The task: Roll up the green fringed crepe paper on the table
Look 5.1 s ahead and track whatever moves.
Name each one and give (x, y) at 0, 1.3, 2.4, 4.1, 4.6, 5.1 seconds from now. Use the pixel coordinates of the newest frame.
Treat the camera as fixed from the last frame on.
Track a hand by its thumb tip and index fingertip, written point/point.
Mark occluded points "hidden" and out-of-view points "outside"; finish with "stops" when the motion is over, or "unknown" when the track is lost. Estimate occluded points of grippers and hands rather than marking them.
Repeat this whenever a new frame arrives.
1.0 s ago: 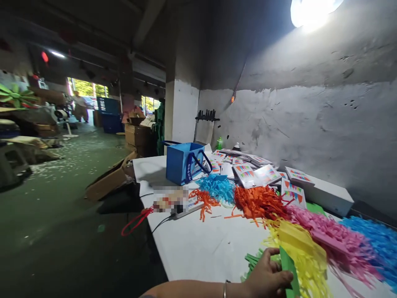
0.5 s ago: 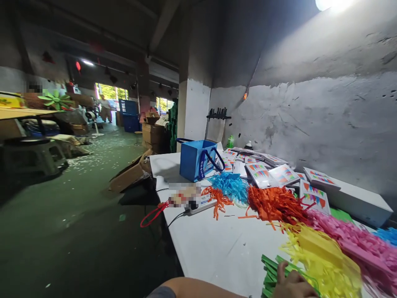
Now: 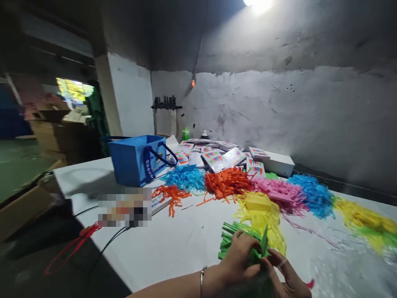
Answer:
dark green fringed paper stack: (247, 248) (248, 259) (252, 256) hidden hidden (324, 217)
light green fringed crepe paper sheet: hidden hidden hidden (373, 284) (328, 272) (287, 261)
left hand: (261, 271)/(260, 251) (262, 253)/(265, 251) (256, 253)/(263, 253) unknown
right hand: (267, 260)/(269, 249) (275, 261)/(267, 257) (279, 261)/(273, 248) outside unknown

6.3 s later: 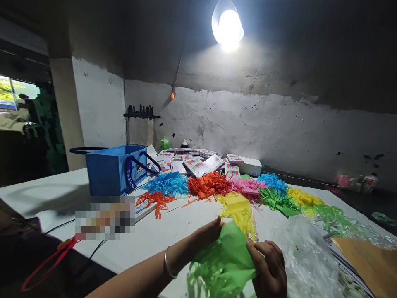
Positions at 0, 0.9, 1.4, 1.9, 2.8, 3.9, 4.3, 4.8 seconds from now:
light green fringed crepe paper sheet: (228, 258) (235, 284) (231, 289) (230, 293) (232, 297) (230, 292) (229, 297) outside
left hand: (223, 218)/(232, 243) (192, 255)/(205, 238) outside outside (211, 296)/outside (206, 267)/(215, 254) (219, 294)/outside (215, 280)/(213, 293)
right hand: (256, 257)/(248, 245) (256, 297)/(241, 286) outside outside outside outside/(236, 296) outside (250, 285)/(246, 287)

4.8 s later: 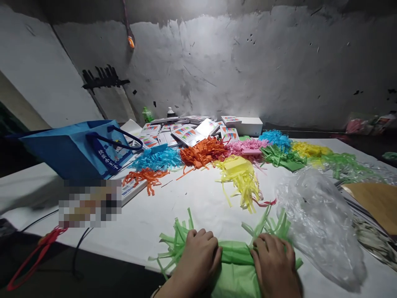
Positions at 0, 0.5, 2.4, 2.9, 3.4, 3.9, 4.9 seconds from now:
left hand: (217, 245)/(216, 256) (227, 252)/(232, 251) (222, 264)/(231, 246) (218, 265)/(228, 270) (215, 253)/(214, 261) (219, 249)/(214, 255) (217, 251)/(216, 256)
right hand: (255, 246)/(250, 247) (243, 259)/(235, 253) unknown

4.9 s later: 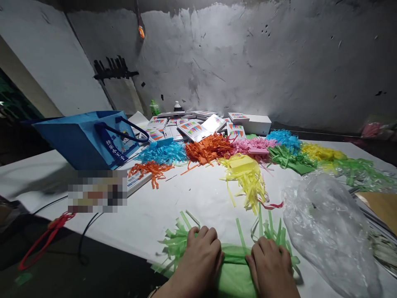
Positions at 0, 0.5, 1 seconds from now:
right hand: (253, 250)/(251, 257) (249, 256)/(239, 264) (253, 262)/(246, 266)

